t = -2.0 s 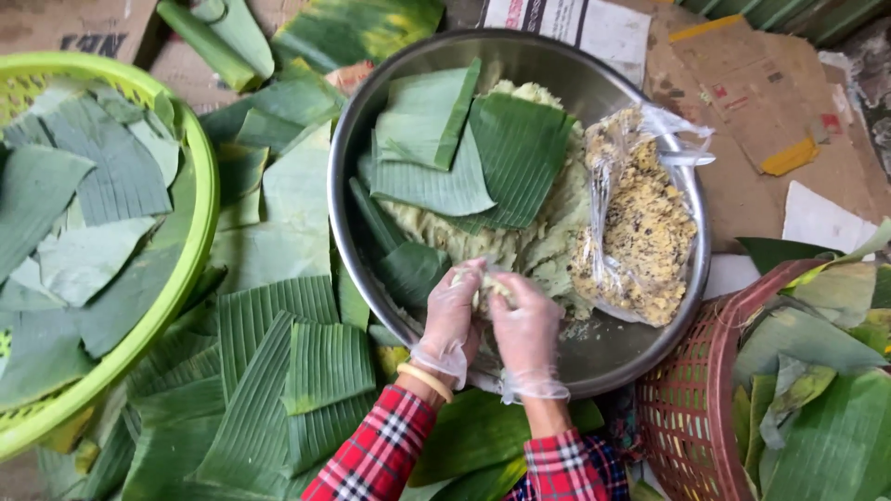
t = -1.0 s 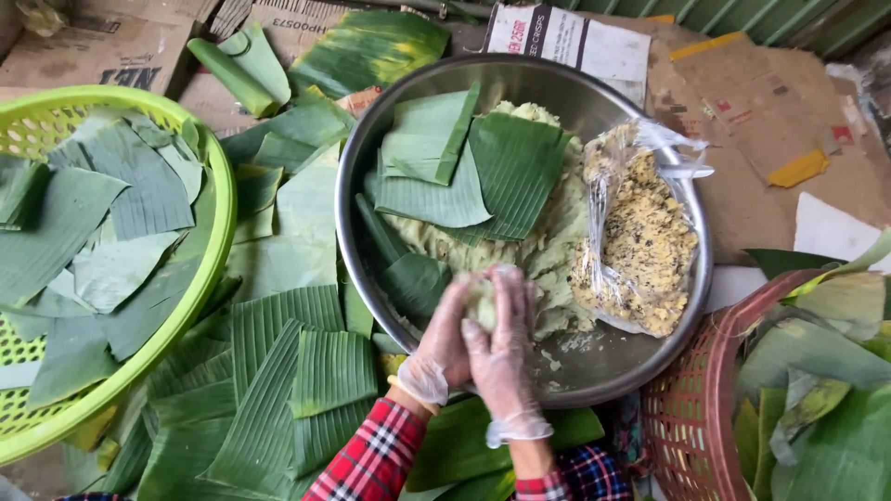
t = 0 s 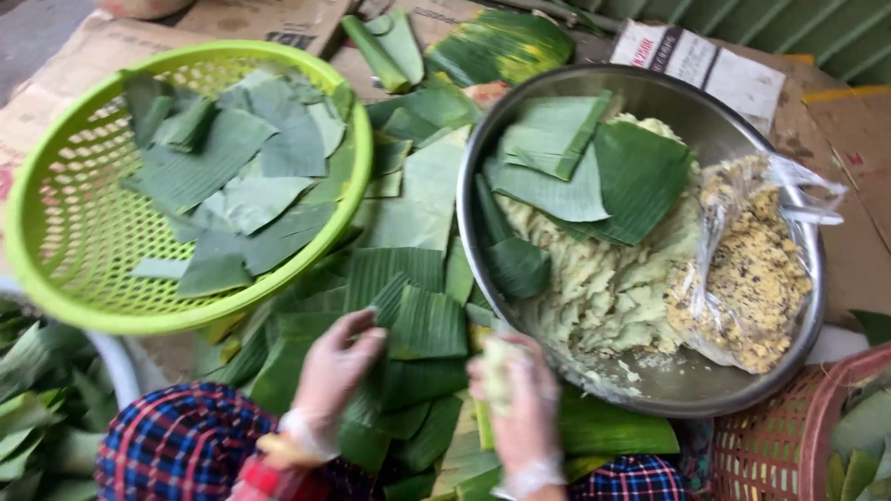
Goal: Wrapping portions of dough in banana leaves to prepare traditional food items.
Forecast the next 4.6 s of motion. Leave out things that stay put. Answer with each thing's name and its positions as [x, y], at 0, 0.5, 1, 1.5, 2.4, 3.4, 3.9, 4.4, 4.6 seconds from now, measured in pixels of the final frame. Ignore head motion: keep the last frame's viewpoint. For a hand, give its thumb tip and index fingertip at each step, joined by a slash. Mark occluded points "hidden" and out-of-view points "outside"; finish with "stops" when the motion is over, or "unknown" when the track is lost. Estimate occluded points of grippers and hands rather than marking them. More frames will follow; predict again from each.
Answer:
pale green dough portion: [497, 373] [426, 353] [431, 346] [417, 364] [513, 463] [484, 490] [477, 493] [470, 497] [440, 467]
ribbed banana leaf square: [427, 324] [402, 401] [408, 391] [418, 372] [531, 455] [495, 488] [488, 448] [486, 467] [442, 442]
left hand: [376, 337]/[371, 313] [400, 361]/[398, 354] [391, 366]/[407, 348] [403, 347]/[429, 365] [487, 451]/outside [447, 424]/[480, 472] [452, 436]/[480, 492] [471, 445]/[483, 435] [416, 414]/[456, 400]
right hand: [511, 354]/[502, 337] [432, 343]/[436, 317] [441, 344]/[437, 315] [410, 409]/[416, 362] outside/[482, 499] [625, 444]/[635, 381] outside/[480, 470] outside/[493, 459] outside/[483, 465]

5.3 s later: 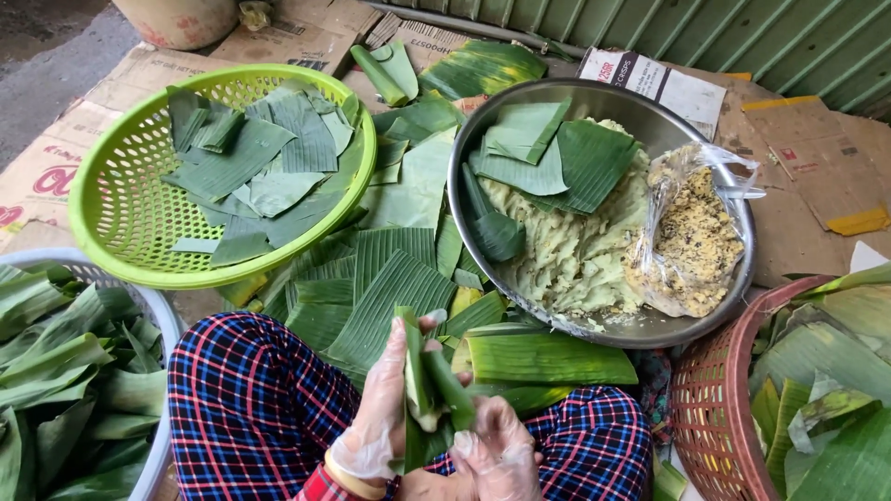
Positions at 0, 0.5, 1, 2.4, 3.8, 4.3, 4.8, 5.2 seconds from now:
ribbed banana leaf square: [433, 390] [435, 390] [432, 398] [432, 364] hidden [395, 387] [46, 351] hidden
left hand: [396, 322]/[437, 318] [390, 320]/[432, 313] [395, 325]/[433, 320] [441, 345]/[452, 345] [393, 347]/[377, 351] [393, 341]/[405, 338] [66, 349]/[55, 325] [379, 256]/[387, 204]
right hand: [454, 444]/[472, 417] [440, 447]/[447, 405] [447, 448]/[457, 413] [434, 398]/[436, 383] [357, 464]/[361, 449] [455, 451]/[455, 432] unknown

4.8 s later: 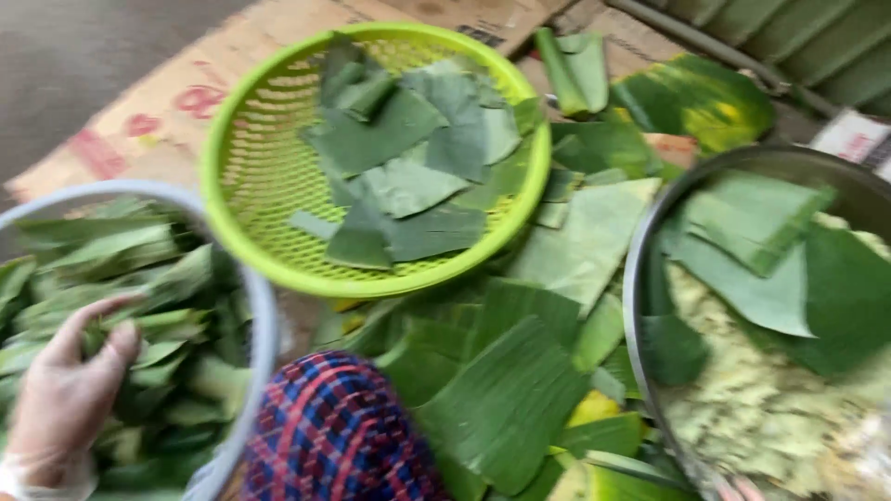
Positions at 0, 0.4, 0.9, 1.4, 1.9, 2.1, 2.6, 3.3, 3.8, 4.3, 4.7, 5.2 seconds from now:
small dark curled banana leaf piece: [674, 349] [674, 349] [650, 307] [540, 286] stops
banana leaf square with pale underside: [745, 285] [745, 285] [745, 285] [759, 207] [737, 285] [685, 283] [540, 242] [494, 256] stops
pale green dough portion: hidden hidden hidden hidden hidden hidden hidden hidden hidden [678, 434] [732, 427] [723, 366]
left hand: [126, 338]/[118, 305] [531, 332]/[568, 270] [627, 307]/[666, 270] [725, 253]/[736, 239] [724, 312]/[720, 266] [653, 325]/[710, 284] [521, 231]/[522, 217] [541, 333]/[469, 276] [604, 309]/[608, 262] [655, 317]/[700, 287] [746, 345]/[760, 331] [728, 351]/[754, 344]

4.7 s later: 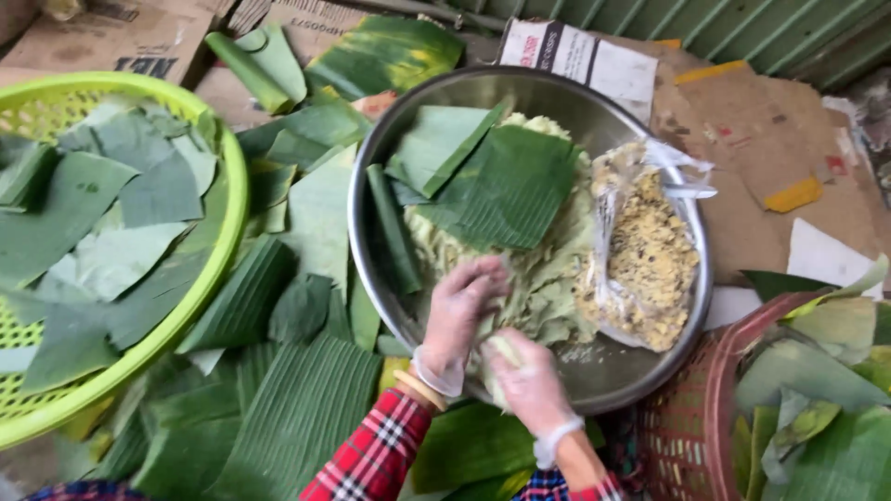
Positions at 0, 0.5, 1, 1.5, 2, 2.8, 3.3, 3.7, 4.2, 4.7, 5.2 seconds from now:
banana leaf square with pale underside: [239, 295] [239, 295] [239, 295] [239, 295] [239, 295] [239, 295] [239, 295] [239, 295] [239, 295] [239, 295] [269, 271]
pale green dough portion: [498, 362] [479, 312] [486, 306] [462, 283] [488, 319] [493, 311] [494, 302] [503, 323] [488, 308] [458, 307] [466, 459]
left hand: [485, 289]/[495, 271] [478, 298]/[491, 285] [484, 282]/[499, 282] [469, 270]/[494, 279] [495, 301]/[494, 269] [463, 273]/[493, 272] [487, 299]/[486, 261] [467, 262]/[488, 252] [491, 288]/[494, 268] [451, 282]/[464, 262] [253, 321]/[260, 316]
right hand: [492, 357]/[484, 347] [480, 325]/[480, 321] [505, 324]/[506, 282] [564, 324]/[569, 295] [631, 279]/[632, 249] [510, 315]/[507, 293] [510, 298]/[524, 270] [515, 316]/[510, 279] [487, 326]/[491, 313] [511, 369]/[522, 325] [481, 423]/[470, 407]

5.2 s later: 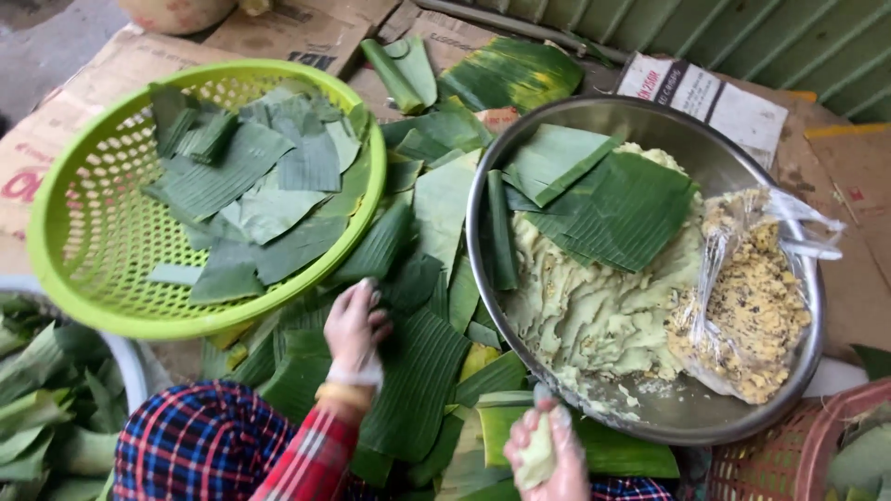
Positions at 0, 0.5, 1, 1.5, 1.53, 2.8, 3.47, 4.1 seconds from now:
banana leaf square with pale underside: [379, 248] [383, 247] [452, 408] [460, 388] [456, 382] [454, 440] [416, 454] [410, 431]
pale green dough portion: [536, 452] [535, 475] [539, 464] [522, 468] [523, 468] hidden hidden hidden
left hand: [361, 288]/[365, 287] [355, 275]/[356, 275] [406, 428]/[416, 409] [461, 411]/[454, 394] [461, 412]/[461, 396] [408, 442]/[447, 420] [392, 428]/[423, 436] [412, 467]/[419, 417]
right hand: [555, 421]/[544, 404] [548, 472]/[530, 436] [575, 446]/[540, 413] [541, 448]/[526, 413] [542, 449]/[527, 414] outside/[434, 456] outside/[448, 476] [436, 500]/[450, 445]

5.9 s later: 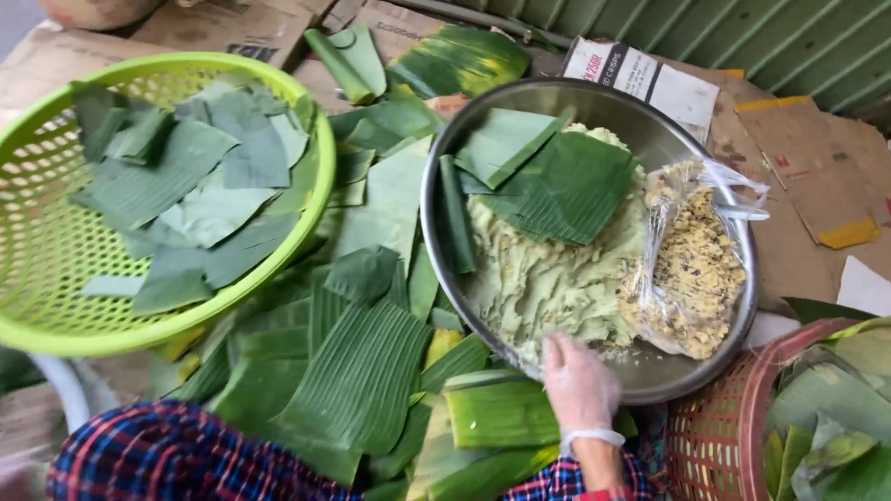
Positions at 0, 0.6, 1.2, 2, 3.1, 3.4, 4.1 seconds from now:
banana leaf square with folded edge: [507, 145] [479, 140] [401, 308] [387, 304] stops
right hand: [547, 344]/[552, 329] [529, 342]/[542, 329] [494, 340]/[503, 319] [517, 353]/[518, 348] [512, 359]/[509, 361] [524, 372]/[523, 360] [519, 298]/[516, 289]

